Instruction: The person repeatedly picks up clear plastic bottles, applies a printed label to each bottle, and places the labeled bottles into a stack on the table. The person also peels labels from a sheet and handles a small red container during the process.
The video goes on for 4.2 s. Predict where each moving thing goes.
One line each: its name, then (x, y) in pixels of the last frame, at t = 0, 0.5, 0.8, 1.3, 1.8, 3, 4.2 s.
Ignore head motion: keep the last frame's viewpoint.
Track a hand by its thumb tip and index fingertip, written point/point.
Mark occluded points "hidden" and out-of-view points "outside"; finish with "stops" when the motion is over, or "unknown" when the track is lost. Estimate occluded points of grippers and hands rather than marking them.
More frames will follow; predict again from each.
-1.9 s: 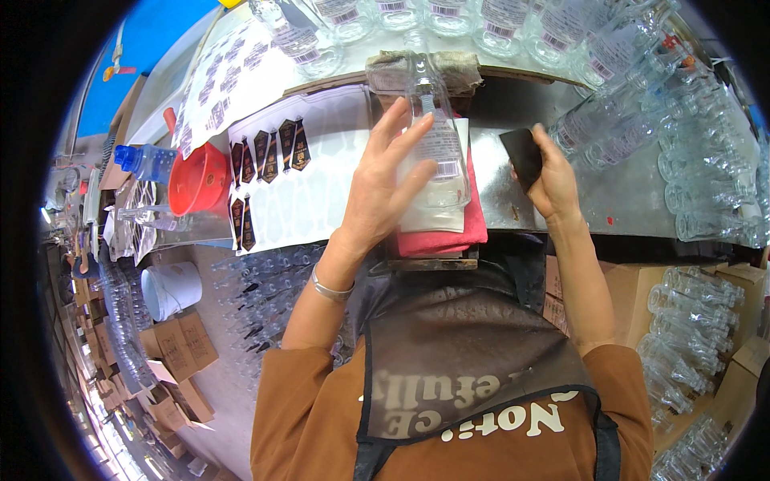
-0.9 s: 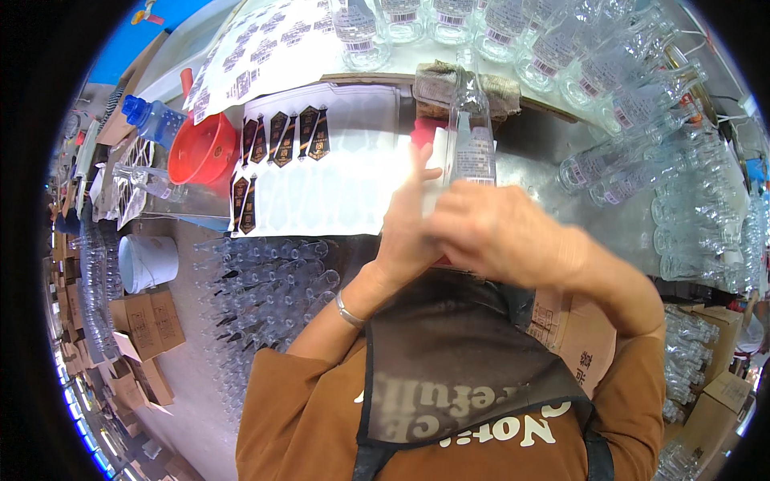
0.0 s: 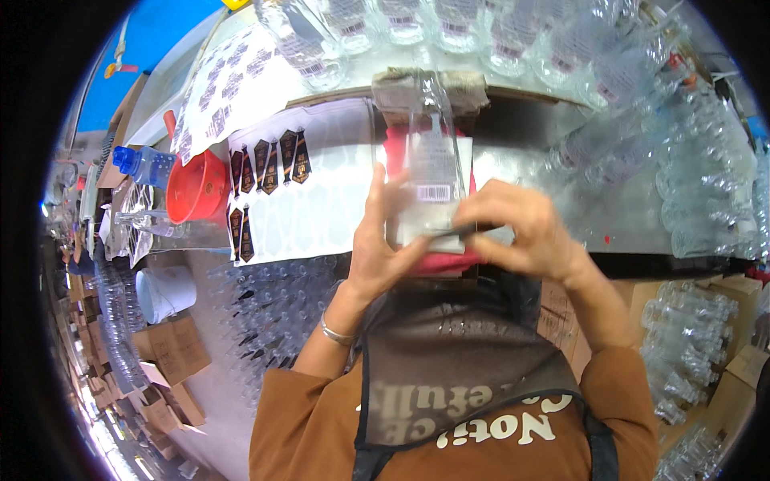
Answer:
clear bottle: (431, 162) (434, 164) (435, 160) (453, 163) (675, 216) (636, 85) hidden
black scraper card: (460, 230) (448, 108) (451, 176) (592, 208) (683, 244) (661, 80) (488, 266)
left hand: (427, 237)/(375, 164) (429, 235)/(380, 163) (414, 235)/(372, 158) (449, 172)/(405, 108) (480, 235)/(474, 163) (471, 216)/(478, 170) (431, 181)/(401, 137)
right hand: (473, 217)/(461, 199) (462, 113)/(461, 96) (470, 169)/(461, 145) (459, 84)/(467, 73) (696, 182)/(705, 176) (643, 56)/(647, 56) (456, 213)/(465, 166)

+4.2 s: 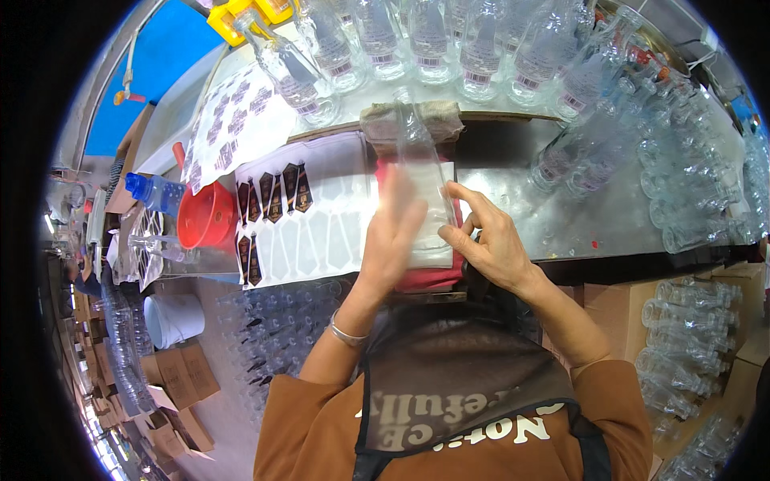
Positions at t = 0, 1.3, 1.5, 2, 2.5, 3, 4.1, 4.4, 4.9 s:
black scraper card: (476, 277) (479, 282) (499, 281) (503, 274) (507, 272) (479, 251) (485, 261) stops
black tie-shaped label: (303, 191) (303, 191) (303, 191) (324, 230) (402, 138) (427, 198) (427, 190) stops
left hand: (419, 201)/(392, 164) (444, 254)/(401, 194) (369, 219)/(329, 183) (339, 277)/(331, 241) (408, 189)/(410, 176) (422, 193)/(418, 150) (420, 218)/(397, 172) stops
right hand: (443, 228)/(450, 186) (452, 243)/(455, 203) (477, 234)/(479, 207) (487, 224)/(484, 203) (491, 224)/(489, 206) (438, 203)/(445, 171) (446, 207)/(450, 181) (441, 207)/(443, 180) (443, 204)/(442, 179)

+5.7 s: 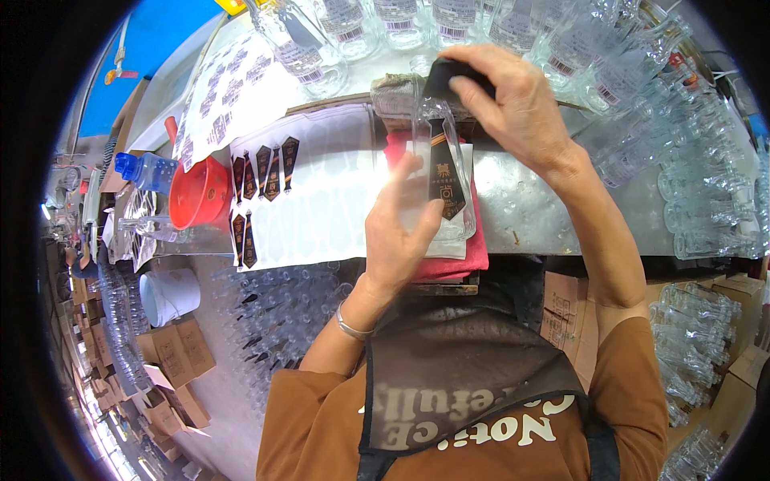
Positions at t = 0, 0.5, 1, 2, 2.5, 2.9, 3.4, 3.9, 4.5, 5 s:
black scraper card: (450, 79) (469, 131) (482, 175) (497, 162) (504, 142) (485, 140) (458, 139) (498, 127) (466, 107) (496, 126)
left hand: (438, 203)/(409, 157) (393, 107)/(414, 121) (418, 111)/(434, 130) (430, 103)/(429, 128) (429, 121)/(438, 129) (371, 122)/(401, 124) (367, 155)/(381, 143) (422, 119)/(429, 127) (415, 116)/(434, 124) (439, 112)/(435, 130)
right hand: (458, 78)/(448, 52) (463, 185)/(444, 168) (445, 112)/(453, 133) (486, 96)/(467, 129) (515, 129)/(508, 108) (458, 162)/(440, 153) (473, 134)/(466, 110) (514, 111)/(505, 95) (475, 100)/(472, 81) (514, 113)/(510, 95)

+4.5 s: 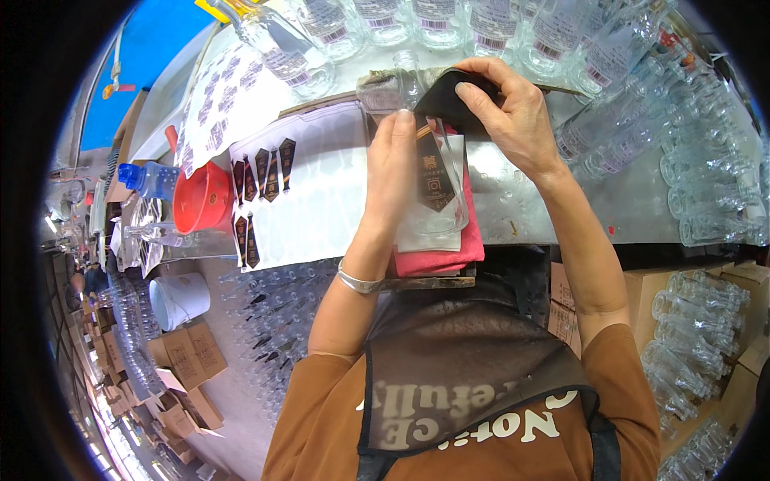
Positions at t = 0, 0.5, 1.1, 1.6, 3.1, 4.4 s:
black scraper card: (452, 99) (484, 115) (454, 86) hidden (510, 178) (503, 262)
black tie-shaped label: (433, 171) (435, 173) (431, 170) (431, 156) (439, 165) (421, 158)
left hand: (402, 111)/(424, 118) (425, 106)/(425, 123) (374, 114)/(406, 112) (350, 142)/(365, 129) (457, 227)/(404, 153) (240, 165)/(237, 158)
right hand: (461, 90)/(457, 72) (501, 101)/(498, 83) (462, 90)/(457, 67) (425, 234)/(415, 228) (508, 135)/(484, 152) (472, 231)/(476, 171)

